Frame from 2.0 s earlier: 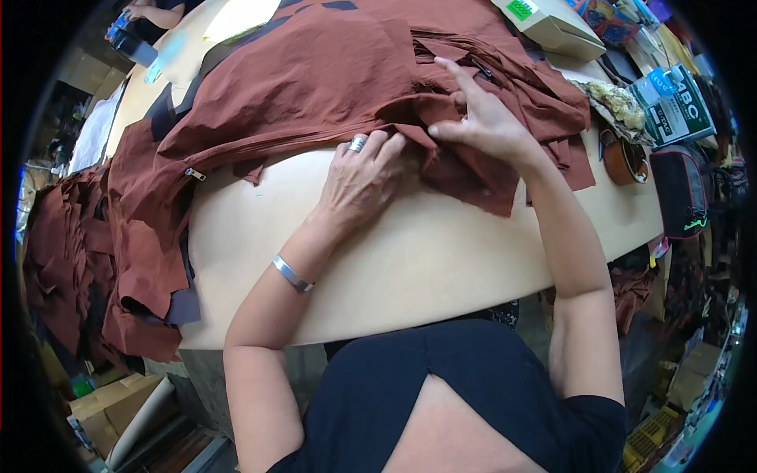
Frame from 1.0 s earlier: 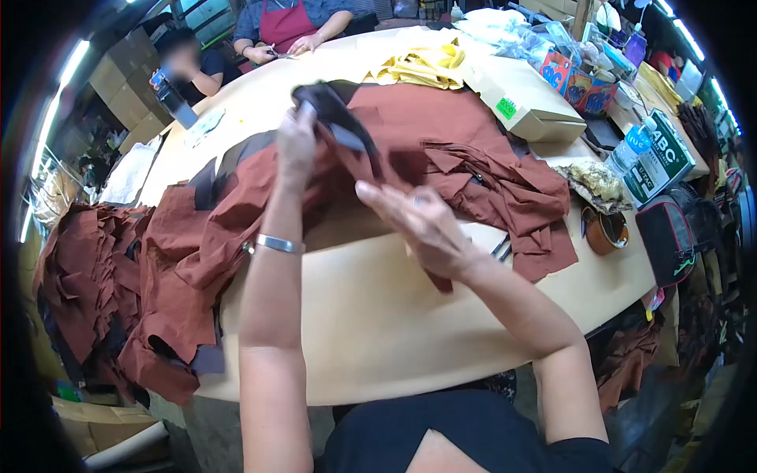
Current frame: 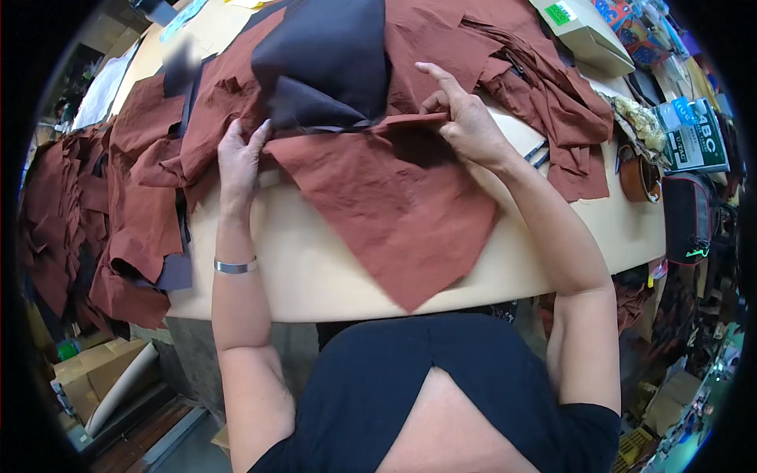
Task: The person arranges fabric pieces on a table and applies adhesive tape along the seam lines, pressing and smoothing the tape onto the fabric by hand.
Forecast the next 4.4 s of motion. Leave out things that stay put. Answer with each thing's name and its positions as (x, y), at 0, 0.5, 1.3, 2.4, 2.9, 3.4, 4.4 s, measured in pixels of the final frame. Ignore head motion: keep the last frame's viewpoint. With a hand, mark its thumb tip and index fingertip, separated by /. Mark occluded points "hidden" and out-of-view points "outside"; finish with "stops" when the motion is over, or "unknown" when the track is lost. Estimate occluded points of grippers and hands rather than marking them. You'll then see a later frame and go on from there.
rust-brown garment piece with dark lining: (337, 130) (347, 139) (371, 113) (383, 102) (352, 130) (360, 149) (363, 151)
left hand: (266, 119)/(265, 109) (372, 158)/(377, 128) (388, 151)/(390, 104) (388, 161)/(392, 104) (382, 133)/(388, 104) (371, 119)/(379, 95) (366, 115)/(370, 89)
right hand: (447, 127)/(419, 65) (434, 108)/(416, 58) (517, 226)/(507, 166) (646, 224)/(660, 205) (420, 147)/(409, 126) (406, 156)/(386, 124) (403, 145)/(378, 133)

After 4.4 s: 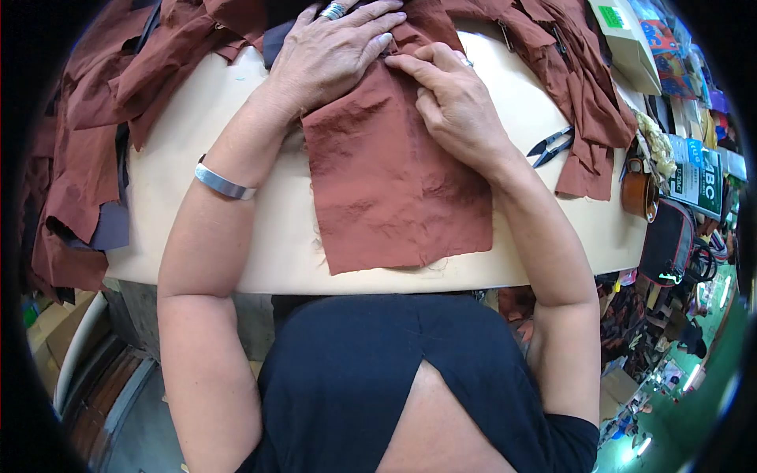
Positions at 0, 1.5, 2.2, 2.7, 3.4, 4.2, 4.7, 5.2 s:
rust-brown garment piece with dark lining: (367, 83) (381, 35) (373, 43) (368, 64) (373, 80) (380, 82) (388, 39) (362, 60)
left hand: (382, 40)/(394, 12) (381, 33)/(398, 12) (383, 41)/(400, 15) (385, 41)/(400, 14) (384, 43)/(396, 16) (381, 42)/(398, 16) (377, 39)/(400, 13) (355, 31)/(356, 21)
right hand: (423, 87)/(395, 65) (639, 220)/(658, 212) (653, 220)/(662, 204) (432, 137)/(403, 122) (433, 236)/(404, 219) (433, 279)/(408, 266) (635, 221)/(655, 208) (641, 229)/(655, 223)

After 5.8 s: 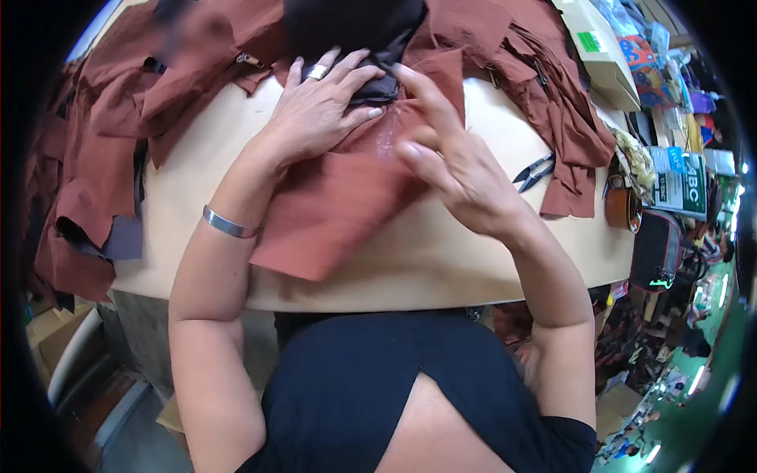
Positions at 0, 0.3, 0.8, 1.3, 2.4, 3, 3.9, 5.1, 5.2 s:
rust-brown garment piece with dark lining: (355, 106) (366, 109) (361, 107) (358, 111) (359, 121) (374, 107) (369, 99) (353, 136) (349, 137)
left hand: (371, 109)/(373, 69) (370, 104)/(376, 68) (349, 71)/(374, 57) (346, 76)/(373, 60) (357, 119)/(338, 105) (355, 109)/(341, 90) (349, 104)/(342, 85) (360, 113)/(350, 90) (360, 112)/(350, 89)
right hand: (402, 150)/(411, 73) (412, 134)/(408, 80) (400, 133)/(388, 98) (406, 148)/(377, 131) (401, 173)/(375, 153) (608, 196)/(619, 176) (626, 251)/(639, 231) (365, 286)/(341, 278) (372, 296)/(346, 289)

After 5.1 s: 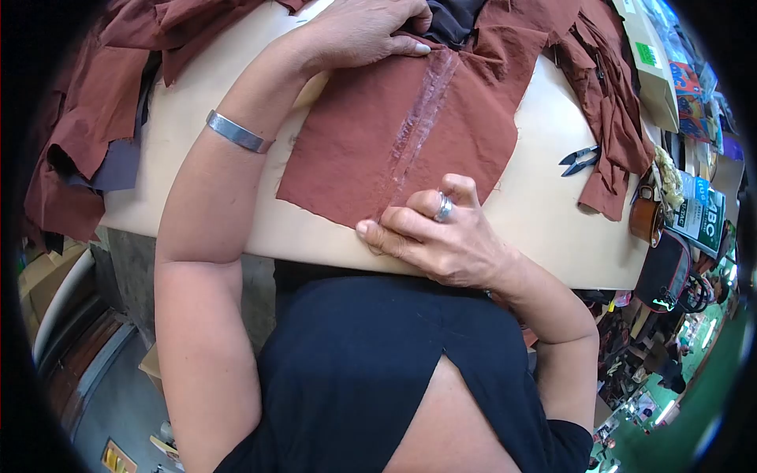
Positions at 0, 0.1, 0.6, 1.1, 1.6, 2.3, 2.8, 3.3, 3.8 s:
rust-brown garment piece with dark lining: (414, 71) (411, 70) (417, 70) (441, 40) (429, 18) (432, 21) (435, 24) stops
black thread snips: (580, 160) (580, 160) (580, 160) (580, 160) (593, 133) (453, 166) (444, 167) (434, 169) (423, 170)
left hand: (422, 51)/(413, 27) (420, 50)/(412, 26) (420, 52)/(412, 27) (419, 45)/(411, 21) (418, 36)/(413, 19) unknown
right hand: (396, 242)/(372, 228) (405, 254)/(377, 242) (395, 249)/(375, 227) (602, 168)/(614, 124) (609, 169)/(630, 114) (481, 204)/(481, 111) (460, 169)/(467, 69) (484, 206)/(478, 120) (454, 202)/(445, 123)

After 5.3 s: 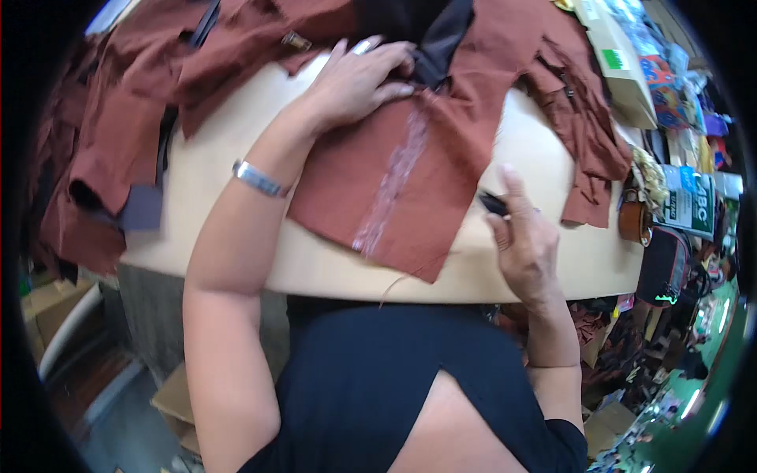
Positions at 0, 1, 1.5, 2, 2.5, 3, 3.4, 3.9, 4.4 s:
rust-brown garment piece with dark lining: (408, 95) (351, 96) (407, 185) (335, 91) (333, 73) (333, 109) (326, 98) (272, 68) (395, 74)
black thread snips: (494, 205) (563, 207) (585, 209) stops
left hand: (406, 90)/(400, 69) (341, 204)/(371, 186) (382, 305)/(385, 299) unknown
right hand: (484, 214)/(505, 162) outside (313, 43)/outside (570, 113)/(615, 56) (505, 140)/(534, 81) (520, 105)/(513, 63) (438, 187)/(461, 115) (412, 165)/(418, 41) (511, 162)/(526, 112)

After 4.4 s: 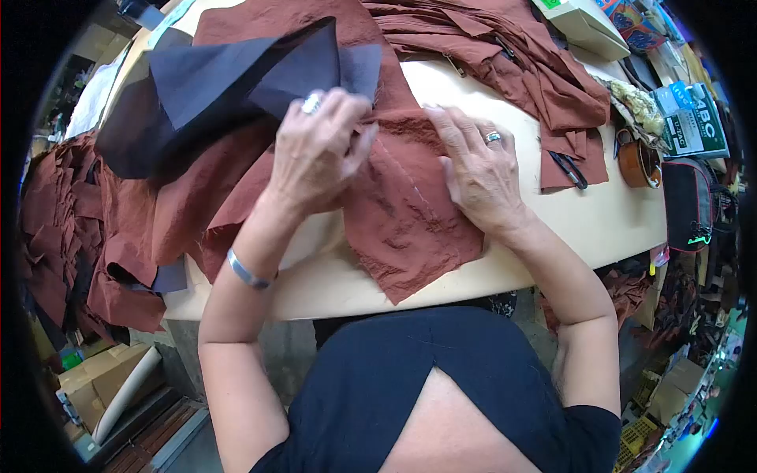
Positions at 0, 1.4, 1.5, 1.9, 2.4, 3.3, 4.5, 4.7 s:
rust-brown garment piece with dark lining: (302, 124) (317, 139) (322, 128) (342, 121) (339, 120) (310, 141) (318, 151) (319, 150)
left hand: (366, 133)/(365, 112) (349, 115)/(339, 92) (350, 114)/(343, 90) (348, 118)/(343, 93) (341, 133)/(340, 97) (341, 154)/(338, 102) stops
right hand: (451, 152)/(431, 100) (394, 202)/(358, 178) (420, 197)/(384, 165) (639, 188)/(656, 167) (649, 194)/(661, 176) (375, 126)/(349, 125) (397, 169)/(363, 158) (420, 219)/(393, 214)

